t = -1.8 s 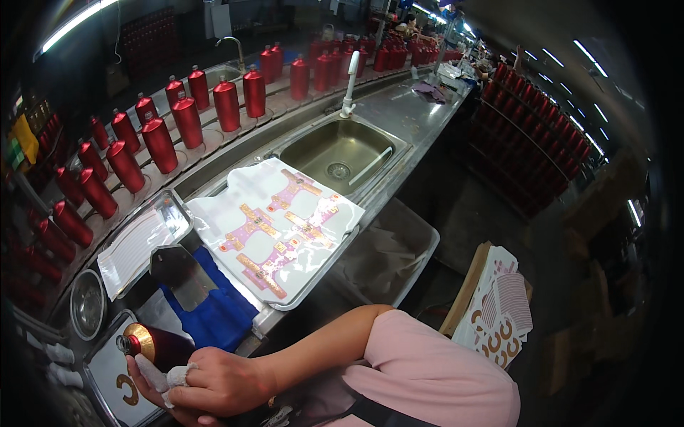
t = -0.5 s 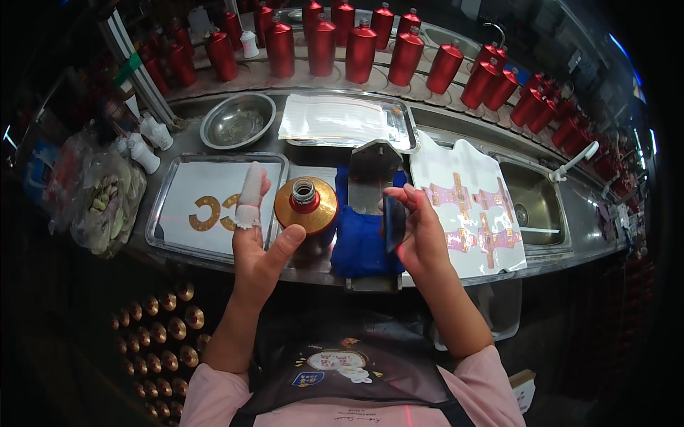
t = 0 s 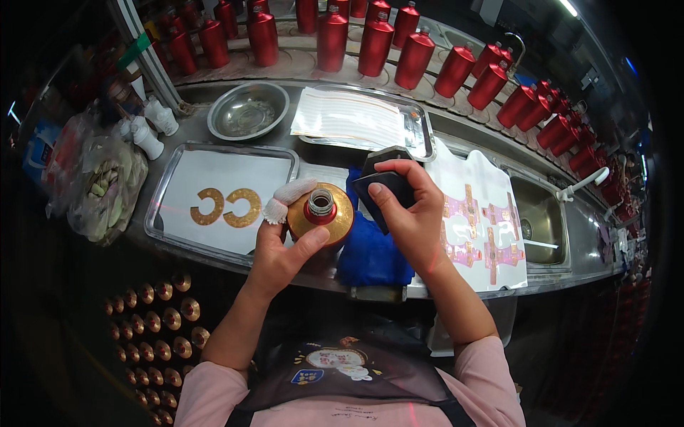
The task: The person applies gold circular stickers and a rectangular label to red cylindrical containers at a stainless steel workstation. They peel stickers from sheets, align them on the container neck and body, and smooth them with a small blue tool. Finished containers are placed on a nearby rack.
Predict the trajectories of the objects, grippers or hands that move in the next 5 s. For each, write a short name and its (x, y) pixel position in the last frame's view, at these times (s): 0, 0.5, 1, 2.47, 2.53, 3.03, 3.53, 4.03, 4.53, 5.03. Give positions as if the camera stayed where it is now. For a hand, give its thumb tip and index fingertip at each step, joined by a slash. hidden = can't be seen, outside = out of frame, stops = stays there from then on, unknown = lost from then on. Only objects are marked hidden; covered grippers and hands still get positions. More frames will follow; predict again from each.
red bottle with gold shoulder: (320, 220) (323, 223) (324, 226) (325, 210) (326, 211) (330, 210) (297, 196) (308, 208) (328, 215) (328, 218)
small dark blue scraper: (383, 196) (359, 183) (323, 168) (346, 224) (346, 222) (322, 229) (316, 235) (309, 241) (378, 206) (336, 160)
left hand: (325, 234)/(310, 186) (339, 258)/(308, 187) (341, 252)/(290, 176) (343, 237)/(303, 180) (342, 241)/(312, 178) (343, 238)/(310, 193) (302, 221)/(290, 198) (299, 224)/(287, 194) (347, 246)/(312, 187) (334, 256)/(298, 169)
right hand: (370, 193)/(376, 174) (347, 182)/(348, 166) (315, 169)/(300, 150) (350, 237)/(345, 229) (349, 234)/(342, 226) (333, 258)/(315, 244) (323, 252)/(331, 247) (314, 278)/(307, 271) (364, 204)/(371, 189) (319, 159)/(318, 146)

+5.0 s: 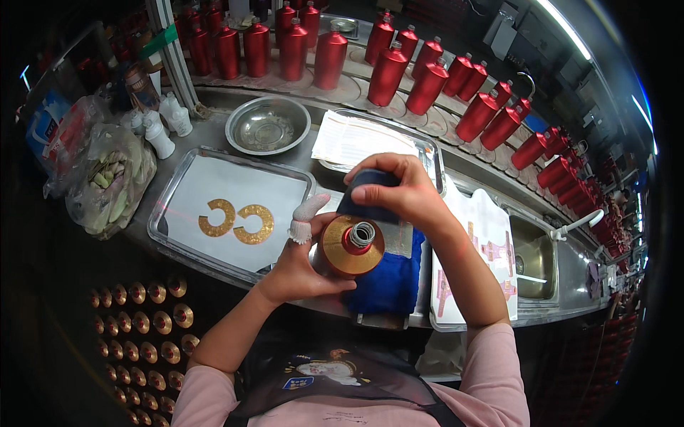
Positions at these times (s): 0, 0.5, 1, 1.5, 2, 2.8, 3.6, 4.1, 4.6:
red bottle with gold shoulder: (351, 249) (350, 248) (355, 245) (357, 242) (409, 272) (406, 258) stops
small dark blue scraper: (369, 195) (401, 241) (342, 283) hidden hidden hidden (433, 335) (434, 333) (477, 264)
left hand: (353, 286)/(329, 198) (362, 277)/(344, 230) (370, 265)/(332, 228) (365, 262)/(333, 208) (425, 247)/(398, 215) (419, 243)/(391, 205) (324, 115)/(305, 101) (311, 110)/(309, 98) (461, 155)/(475, 135)
right hand: (353, 192)/(352, 178) (385, 242)/(387, 229) (355, 288)/(345, 282) (361, 311)/(364, 297) (398, 337)/(422, 287) (394, 322)/(415, 279) (428, 307)/(437, 277) (429, 305)/(439, 278) (481, 229)/(496, 193)

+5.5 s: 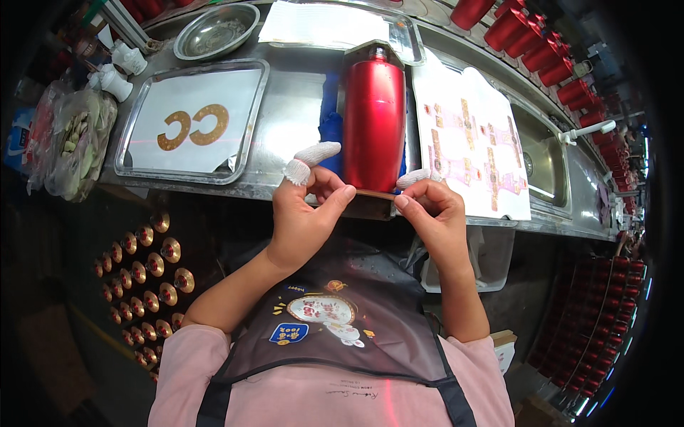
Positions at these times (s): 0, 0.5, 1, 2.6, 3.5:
thin gold sticker strip: (374, 194) (375, 188) (386, 186) stops
left hand: (346, 191)/(333, 149) (356, 194)/(344, 129) (362, 182)/(340, 126) (360, 174)/(337, 125) (345, 208)/(353, 181)
right hand: (397, 198)/(403, 202) (405, 189)/(409, 196) (411, 189)/(412, 194) (408, 184)/(410, 191) (407, 184)/(408, 191)

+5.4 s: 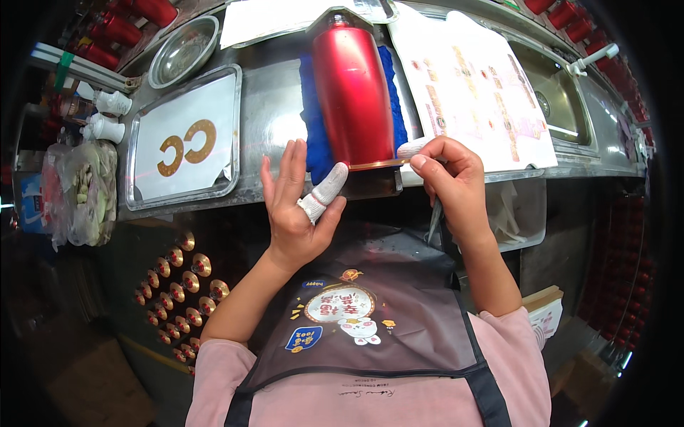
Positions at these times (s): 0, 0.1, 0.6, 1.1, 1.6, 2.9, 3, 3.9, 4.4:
thin gold sticker strip: (377, 164) (377, 164) (381, 162) (393, 161) (372, 167) (370, 168) (372, 169) stops
left hand: (338, 199)/(342, 168) (336, 199)/(341, 171) (331, 195)/(349, 169) (357, 186)/(367, 166) (360, 176)/(351, 129) (354, 188)/(341, 140) (346, 198)/(339, 160) (373, 167)/(374, 124) (342, 195)/(345, 166)
right hand: (412, 159)/(415, 166) (410, 159)/(413, 165) (409, 156)/(413, 164) (406, 158)/(408, 163) (401, 169)/(404, 171) (404, 170)/(407, 173) (407, 171)/(412, 174) (395, 163)/(400, 166) (409, 165)/(414, 168)

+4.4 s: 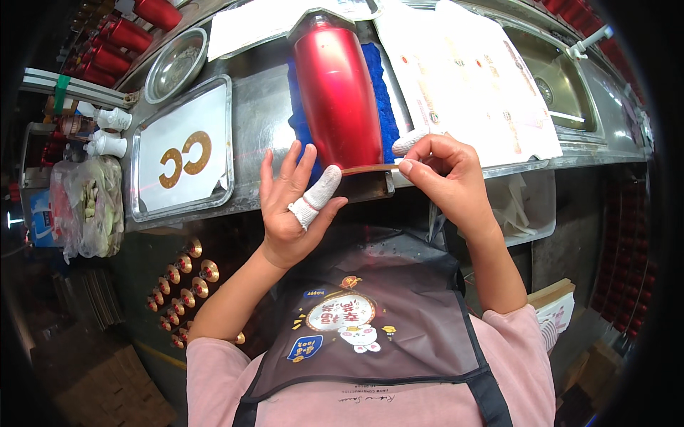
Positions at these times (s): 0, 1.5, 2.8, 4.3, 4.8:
thin gold sticker strip: (368, 168) (382, 160) (357, 169) (364, 168) (358, 168)
left hand: (338, 200)/(337, 171) (363, 168)/(373, 136) (347, 181)/(322, 131) (335, 202)/(330, 170) (360, 179)/(374, 151)

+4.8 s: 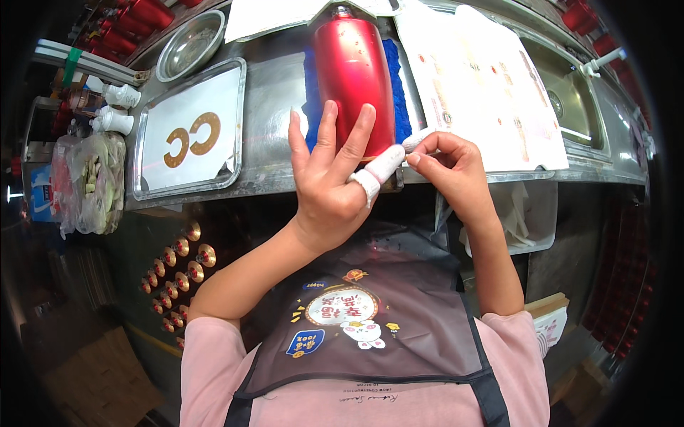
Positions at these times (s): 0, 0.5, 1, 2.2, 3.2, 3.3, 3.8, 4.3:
small dark blue scraper: (441, 212) (444, 222) (442, 214) (383, 218) hidden hidden (386, 218) (388, 235)
thin gold sticker strip: (369, 160) (371, 162) (383, 159) (380, 160) (369, 164) (372, 163) (345, 163) (356, 164)
left hand: (370, 172)/(387, 145) (341, 192)/(333, 156) (349, 182)/(359, 158) (346, 160)/(320, 115) (345, 201)/(329, 162) (346, 199)/(333, 161) (350, 186)/(367, 159) (354, 170)/(326, 119)
right hand: (408, 158)/(413, 160) (408, 164)/(414, 166) (410, 158)/(415, 161) (361, 159)/(394, 130) (345, 165)/(389, 127) (346, 162)/(387, 125) (381, 156)/(389, 125) (379, 177)/(387, 137)

